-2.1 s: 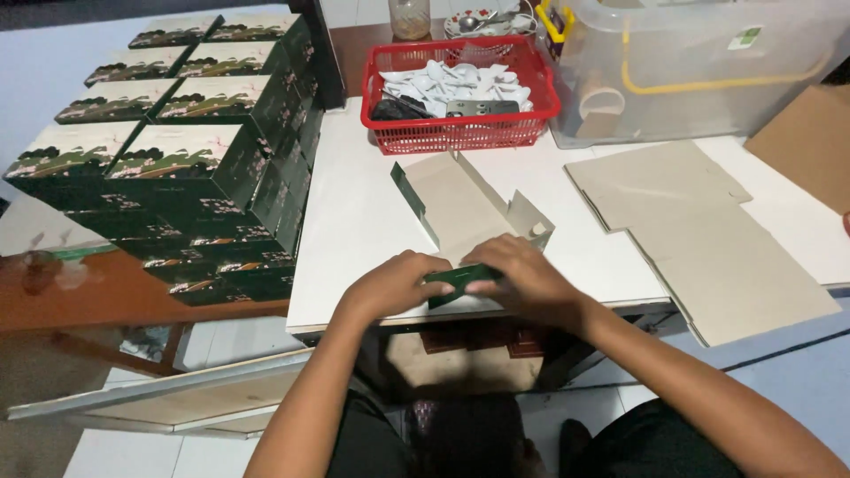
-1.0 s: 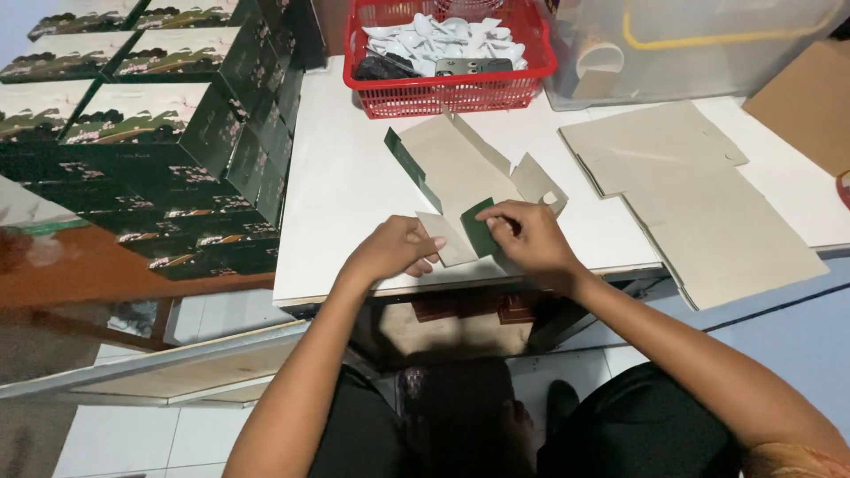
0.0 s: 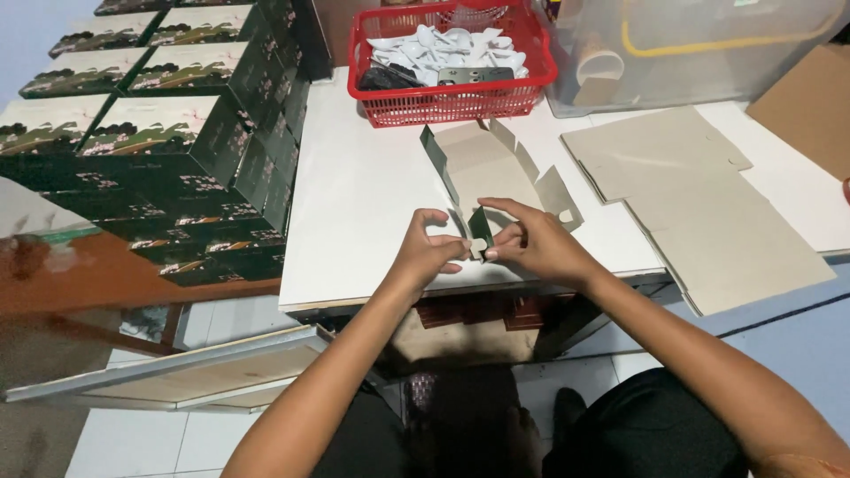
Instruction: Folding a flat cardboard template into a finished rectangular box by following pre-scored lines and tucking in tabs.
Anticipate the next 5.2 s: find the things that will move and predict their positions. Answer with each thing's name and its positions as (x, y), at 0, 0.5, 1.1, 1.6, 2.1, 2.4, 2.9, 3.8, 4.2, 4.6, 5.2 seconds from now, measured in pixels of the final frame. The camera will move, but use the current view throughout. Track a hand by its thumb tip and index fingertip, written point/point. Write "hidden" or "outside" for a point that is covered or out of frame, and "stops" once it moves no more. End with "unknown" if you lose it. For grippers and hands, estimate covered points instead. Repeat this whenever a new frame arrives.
green printed cardboard box: (494, 187) (494, 184) (492, 184) (490, 186) (489, 186) (489, 184) (488, 187) (516, 184) (514, 181) (515, 182) (476, 210)
left hand: (468, 247)/(447, 220) (474, 242)/(456, 220) (469, 239)/(452, 219) (475, 241)/(465, 230) (478, 247)/(471, 237) (478, 243)/(468, 232) (481, 247)/(469, 232) (476, 230)/(470, 214) (472, 229)/(474, 218) (485, 242)/(479, 235) (409, 236)/(419, 193)
right hand: (487, 259)/(477, 200) (490, 254)/(483, 219) (497, 249)/(484, 220) (493, 260)/(482, 220) (490, 262)/(480, 222) (491, 254)/(482, 214) (492, 252)/(480, 218) (483, 243)/(507, 170) (476, 243)/(479, 222) (479, 245)/(482, 223) (509, 207)/(497, 192)

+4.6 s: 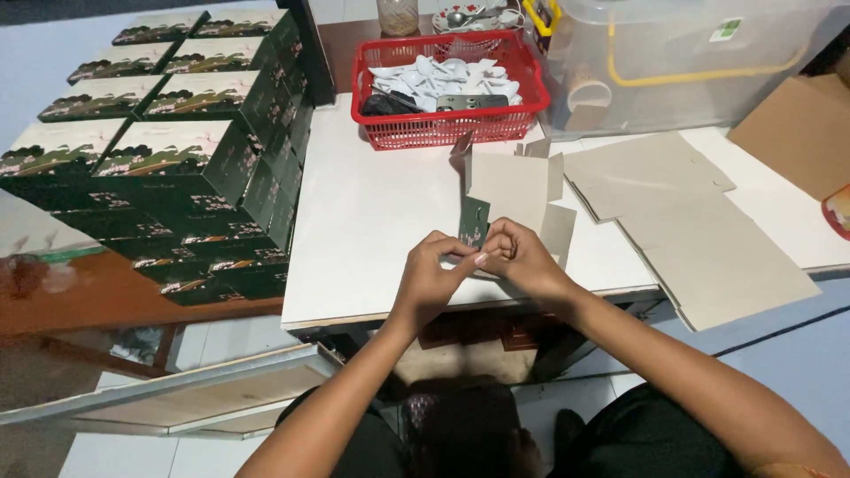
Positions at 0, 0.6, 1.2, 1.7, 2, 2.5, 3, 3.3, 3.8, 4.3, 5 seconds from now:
green printed cardboard box: (510, 203) (474, 230) (471, 235) (447, 242) (446, 244) (452, 239) (441, 233) (436, 236) (433, 234) (435, 234) (439, 247)
left hand: (483, 260)/(477, 253) (409, 254)/(418, 214) (461, 283)/(459, 292) (472, 287)/(471, 287) (468, 277)/(464, 257) (454, 270)/(462, 263) (446, 267)/(457, 259) (446, 263)/(458, 258) (450, 267)/(462, 266) (460, 270)/(472, 263) (462, 261)/(467, 263)
right hand: (477, 263)/(479, 242) (505, 226)/(494, 212) (510, 261)/(506, 262) (479, 264)/(479, 264) (476, 284)/(468, 271) (468, 278)/(478, 275) (467, 266)/(482, 266) (471, 264)/(478, 272) (469, 261)/(477, 267) (471, 272)/(463, 255) (471, 274)/(477, 270)

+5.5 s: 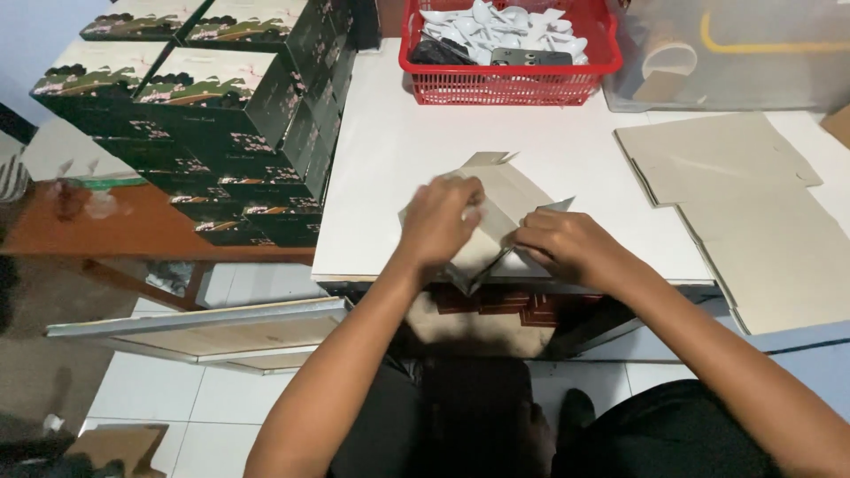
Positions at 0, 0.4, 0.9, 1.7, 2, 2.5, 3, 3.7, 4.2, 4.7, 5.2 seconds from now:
green printed cardboard box: (487, 222) (502, 216) (542, 173) (594, 201) (587, 199) (595, 173) (585, 176) (568, 172) (564, 170) (562, 164) (523, 169)
left hand: (474, 214)/(475, 199) (469, 223)/(462, 200) (509, 212)/(495, 144) (537, 246)/(566, 191) (535, 230)/(552, 173) (559, 219)/(525, 185) (516, 188)/(518, 194) (513, 187)/(510, 184) (521, 192)/(514, 189) (524, 201)/(519, 198) (532, 208)/(516, 184)
right hand: (526, 249)/(520, 247) (564, 222)/(547, 207) (523, 225)/(505, 178) (620, 145)/(615, 152) (601, 157)/(605, 151) (556, 180)/(568, 176) (532, 189)/(532, 183) (538, 189)/(535, 175) (534, 187)/(529, 183) (534, 190)/(531, 191) (511, 205)/(514, 192)

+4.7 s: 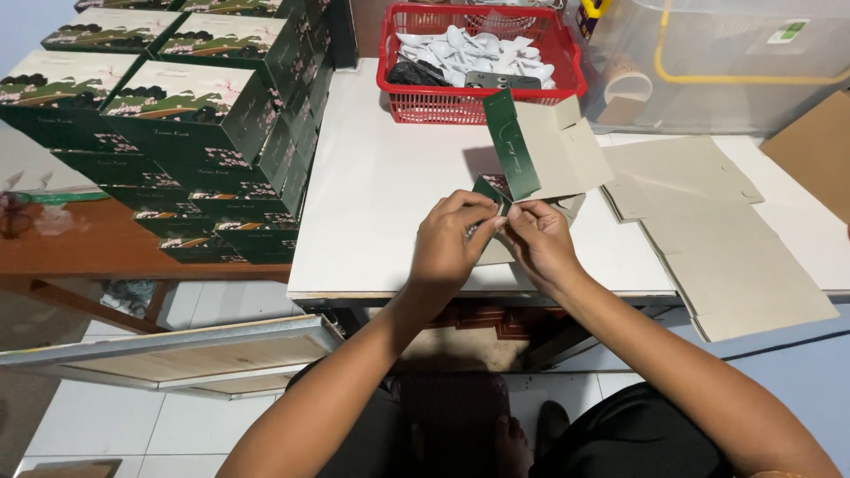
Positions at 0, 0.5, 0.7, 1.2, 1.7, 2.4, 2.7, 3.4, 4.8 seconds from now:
green printed cardboard box: (538, 183) (501, 188) (501, 185) (490, 193) (500, 216) (510, 222) (506, 221) (493, 211) (510, 210)
left hand: (503, 218)/(498, 216) (511, 225)/(495, 202) (494, 226)/(492, 208) (433, 208)/(450, 162) (525, 208)/(512, 173) (465, 191)/(473, 181) (507, 215)/(500, 198) (514, 220)/(513, 200) (522, 217)/(531, 200)
right hand: (511, 208)/(508, 208) (490, 221)/(493, 209) (487, 223)/(483, 209) (532, 191)/(557, 155) (544, 200)/(552, 204) (524, 212)/(519, 204) (537, 201)/(524, 192) (532, 213)/(525, 196) (523, 204)/(549, 165)

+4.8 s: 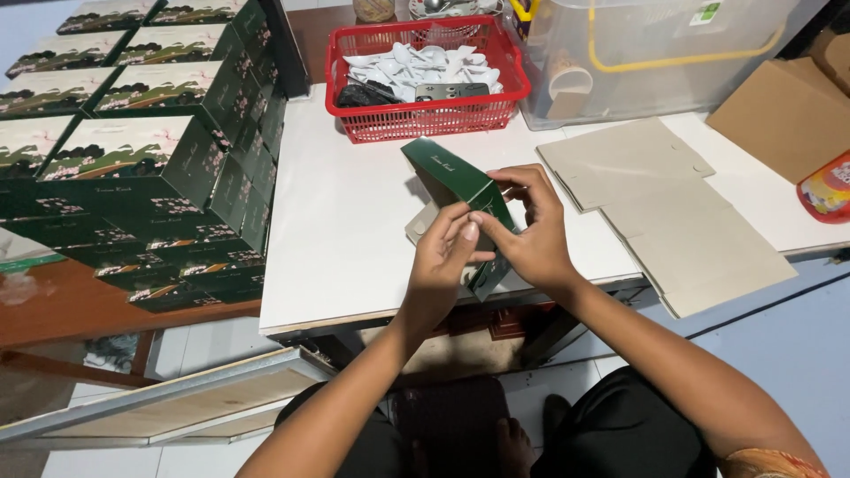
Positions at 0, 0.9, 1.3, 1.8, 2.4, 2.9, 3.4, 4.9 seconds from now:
green printed cardboard box: (461, 219) (475, 217) (464, 203) (484, 209) (470, 208) (467, 206) (470, 208) (423, 204)
left hand: (471, 225)/(481, 207) (398, 203)/(402, 184) (383, 194)/(389, 176) (472, 222)/(466, 206) (461, 221)/(457, 208) (459, 220)/(452, 205) (458, 226)/(452, 213) (402, 212)/(380, 155)
right hand: (472, 212)/(490, 171) (545, 175)/(531, 150) (489, 227)/(505, 205) (490, 195)/(481, 199) (471, 210)/(461, 210) (472, 211)/(470, 200) (481, 210)/(474, 210) (479, 201)/(474, 201)

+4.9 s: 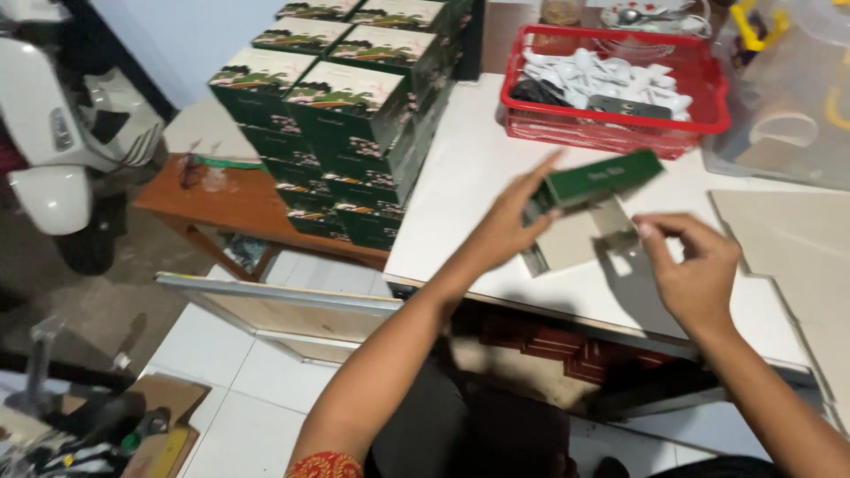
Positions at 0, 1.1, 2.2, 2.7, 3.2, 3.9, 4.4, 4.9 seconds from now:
green printed cardboard box: (584, 210) (598, 239) (587, 224) (596, 231) (586, 217) (598, 219) (601, 218) (594, 212)
left hand: (559, 212)/(560, 152) (548, 283)/(584, 193) (546, 250)/(572, 210) (554, 239)/(570, 193) (545, 227)/(565, 192) (594, 266)/(596, 196) stops
right hand: (645, 224)/(639, 223) (655, 269)/(644, 194) (635, 247)/(638, 216) (645, 246)/(652, 216) (617, 253)/(619, 232) (594, 257)/(604, 231) (598, 257)/(607, 236) (599, 258)/(597, 222)

